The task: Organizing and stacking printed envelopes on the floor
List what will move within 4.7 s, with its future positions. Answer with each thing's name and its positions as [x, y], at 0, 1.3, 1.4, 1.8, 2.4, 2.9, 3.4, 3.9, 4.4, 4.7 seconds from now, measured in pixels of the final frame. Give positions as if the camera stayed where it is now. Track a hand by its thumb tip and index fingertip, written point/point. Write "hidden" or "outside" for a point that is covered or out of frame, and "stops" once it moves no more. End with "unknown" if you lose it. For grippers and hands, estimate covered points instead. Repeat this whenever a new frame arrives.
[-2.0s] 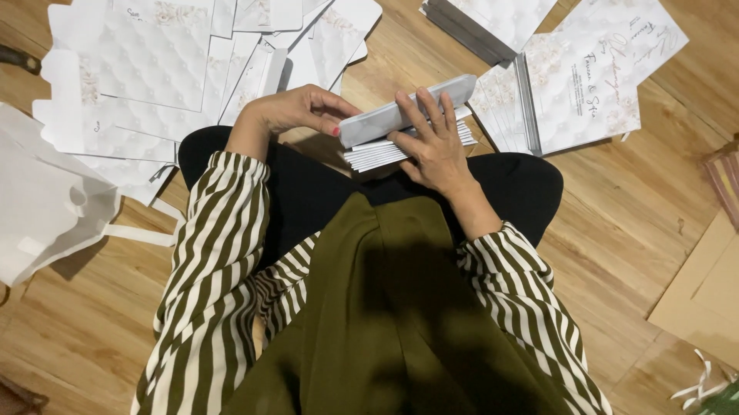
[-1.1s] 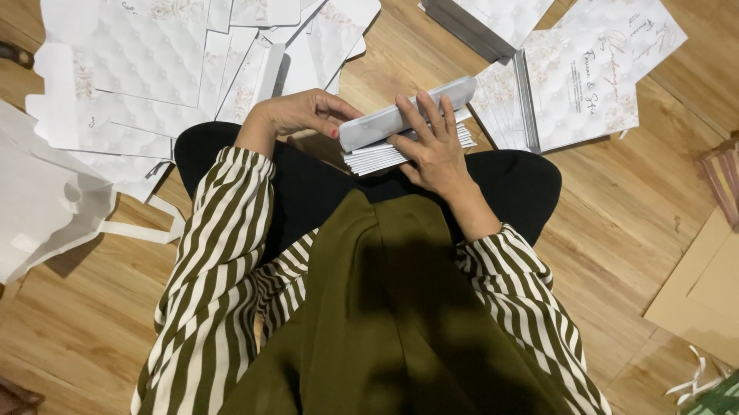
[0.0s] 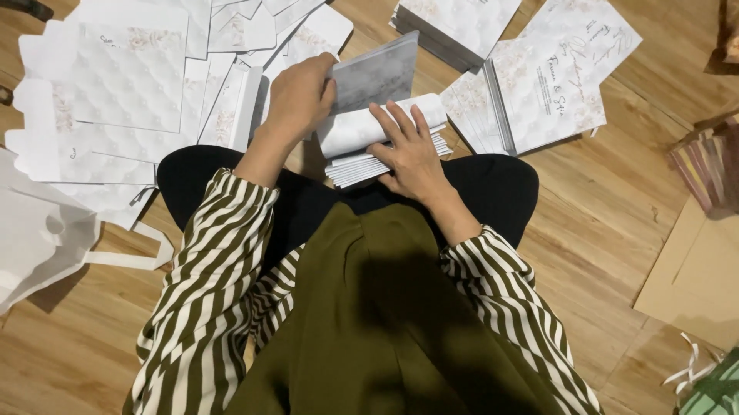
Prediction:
left hand: [327, 83]/[330, 70] [342, 143]/[339, 127] [342, 146]/[342, 128] [341, 158]/[348, 134] [342, 153]/[347, 132] [324, 162]/[350, 135] [310, 151]/[353, 120] [329, 172]/[355, 122] [323, 167]/[352, 113] [338, 148]/[331, 139]
right hand: [387, 176]/[377, 154] [364, 172]/[358, 143] [363, 173]/[357, 145] [364, 177]/[360, 153] [364, 179]/[363, 156] [364, 182]/[363, 156] [363, 183]/[364, 157] [363, 181]/[364, 159] [365, 186]/[366, 161] [363, 187]/[364, 163]

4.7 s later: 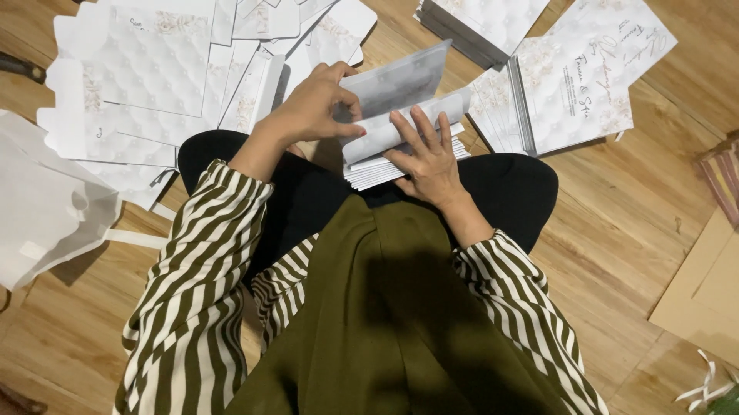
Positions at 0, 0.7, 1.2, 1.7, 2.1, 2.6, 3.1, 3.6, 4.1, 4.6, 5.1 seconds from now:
stack of white printed envelopes: [401, 124] [401, 113] [399, 117] [397, 120] [399, 129] [399, 136] [396, 131] [393, 125] [403, 142] [399, 142] [382, 144]
left hand: [358, 136]/[351, 127] [347, 86]/[339, 80] [354, 110]/[341, 114] [334, 76]/[348, 51] [352, 91]/[361, 97] [356, 116]/[361, 115] [330, 85]/[337, 74] [339, 72]/[338, 89] [354, 122]/[358, 121] [358, 132]/[364, 132] [332, 133]/[346, 134]
right hand: [382, 178]/[384, 154] [398, 145]/[395, 137] [393, 156]/[388, 144] [397, 140]/[391, 126] [394, 155]/[386, 134] [397, 155]/[380, 133] [401, 164]/[396, 152] [397, 141]/[379, 114] [399, 153]/[385, 136] [385, 157]/[388, 148] [370, 174]/[372, 159]

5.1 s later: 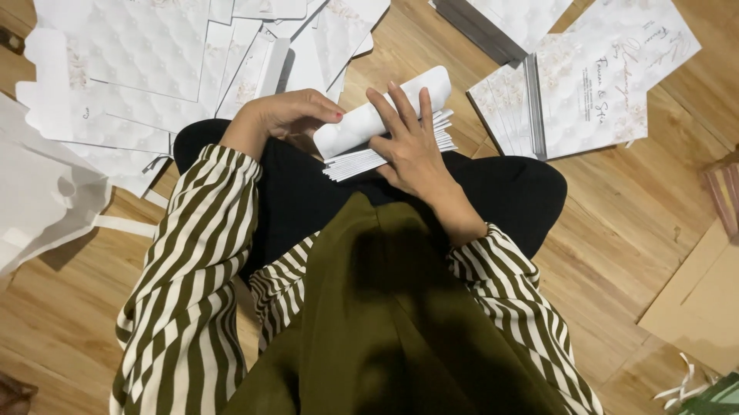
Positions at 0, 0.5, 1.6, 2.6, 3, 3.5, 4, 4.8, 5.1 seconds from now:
stack of white printed envelopes: [387, 131] [383, 130] [361, 117] [367, 119] [366, 117] [369, 121] [367, 111] [369, 109] [369, 115]
left hand: [335, 116]/[349, 118] [335, 115]/[350, 117] [290, 53]/[297, 52] [318, 91]/[322, 93] [312, 85]/[316, 88] [319, 96]/[322, 100] [286, 50]/[290, 44] [316, 89]/[320, 86] [321, 99]/[324, 101]
right hand: [373, 162]/[377, 147] [361, 156]/[372, 146] [369, 145]/[358, 128] [358, 158]/[351, 136] [356, 161]/[350, 134] [374, 166]/[355, 138] [376, 154]/[362, 133] [366, 135]/[353, 114] [373, 154]/[353, 118]

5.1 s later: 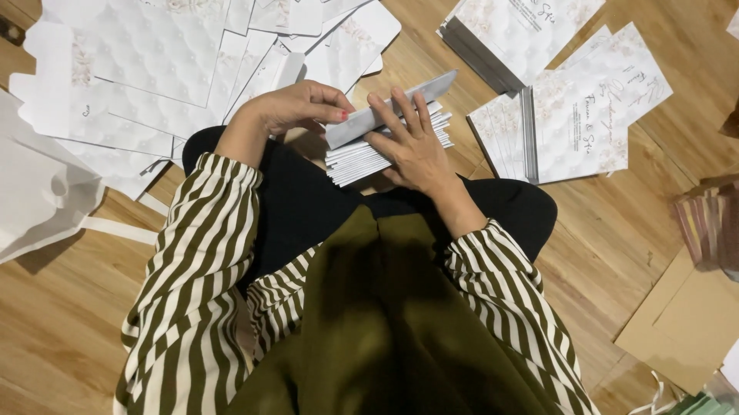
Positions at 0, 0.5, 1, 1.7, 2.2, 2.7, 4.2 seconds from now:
left hand: [348, 115]/[348, 118] [317, 85]/[320, 88] [332, 89]/[334, 91] [314, 64]/[319, 64] [345, 119]/[354, 120] [343, 120]/[358, 123] [308, 62]/[316, 75]
right hand: [383, 172]/[370, 136] [386, 177]/[369, 144] [389, 178]/[374, 150] [383, 168]/[371, 131] [383, 178]/[368, 141] [381, 173]/[369, 144] [383, 163]/[373, 126]

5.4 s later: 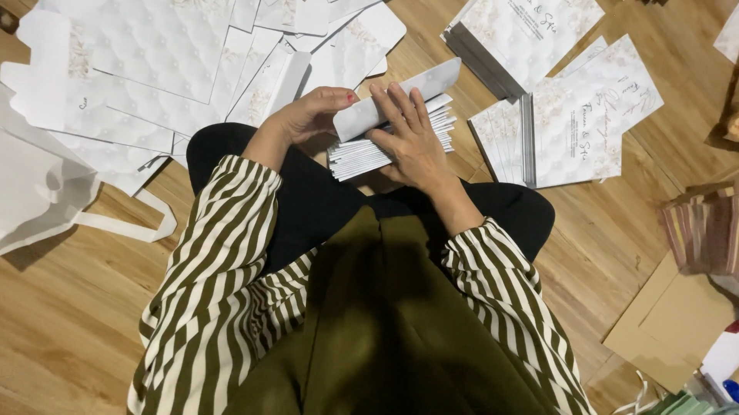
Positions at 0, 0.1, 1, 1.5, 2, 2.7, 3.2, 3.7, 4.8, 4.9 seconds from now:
stack of white printed envelopes: [391, 128] [391, 128] [387, 122] [382, 119] [380, 118] [379, 125] [388, 133] [411, 137] [421, 139] [423, 138]
left hand: [351, 98]/[363, 105] [352, 99]/[363, 106] [317, 62]/[325, 67] [325, 76]/[331, 84] [335, 94]/[342, 105] [346, 104]/[339, 79] [349, 148]/[355, 129] [376, 148]/[373, 100] [407, 153]/[435, 111] [409, 153]/[437, 110]
right hand: [378, 163]/[369, 133] [377, 162]/[369, 132] [383, 168]/[373, 136] [377, 155]/[374, 131] [375, 154]/[363, 128] [370, 160]/[355, 95] [422, 145]/[425, 119] [431, 160]/[473, 128] [438, 169]/[541, 112] [423, 167]/[480, 103]

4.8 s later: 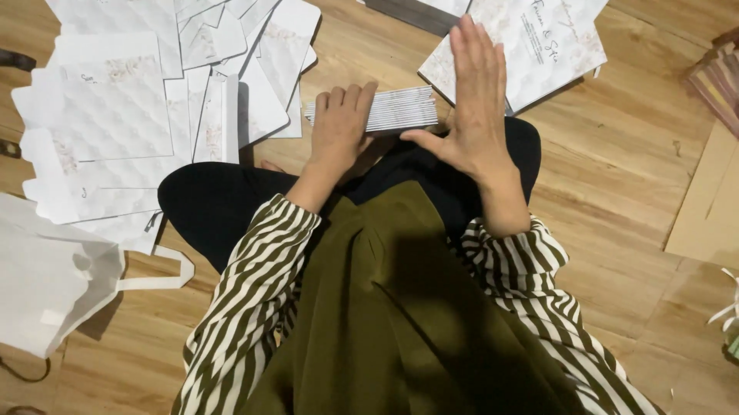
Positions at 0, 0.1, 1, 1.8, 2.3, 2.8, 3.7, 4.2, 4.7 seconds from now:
stack of white printed envelopes: [373, 112] [375, 110] [397, 111] [375, 127] [400, 138] [398, 133] [394, 130] [394, 127] [376, 117]
left hand: [369, 130]/[370, 80] [371, 130]/[372, 78] [365, 136]/[351, 110] [359, 143]/[363, 111] [359, 155]/[349, 130] [359, 157]/[350, 114] [358, 158]/[351, 116] [361, 153]/[356, 125] [359, 140]/[356, 105]
right hand: [387, 136]/[454, 34] [386, 138]/[401, 53] [391, 117]/[369, 92] [409, 134]/[416, 117] [379, 144]/[380, 128] [369, 154]/[362, 138] [340, 153]/[346, 141] [344, 155]/[353, 132] [413, 122]/[421, 99]

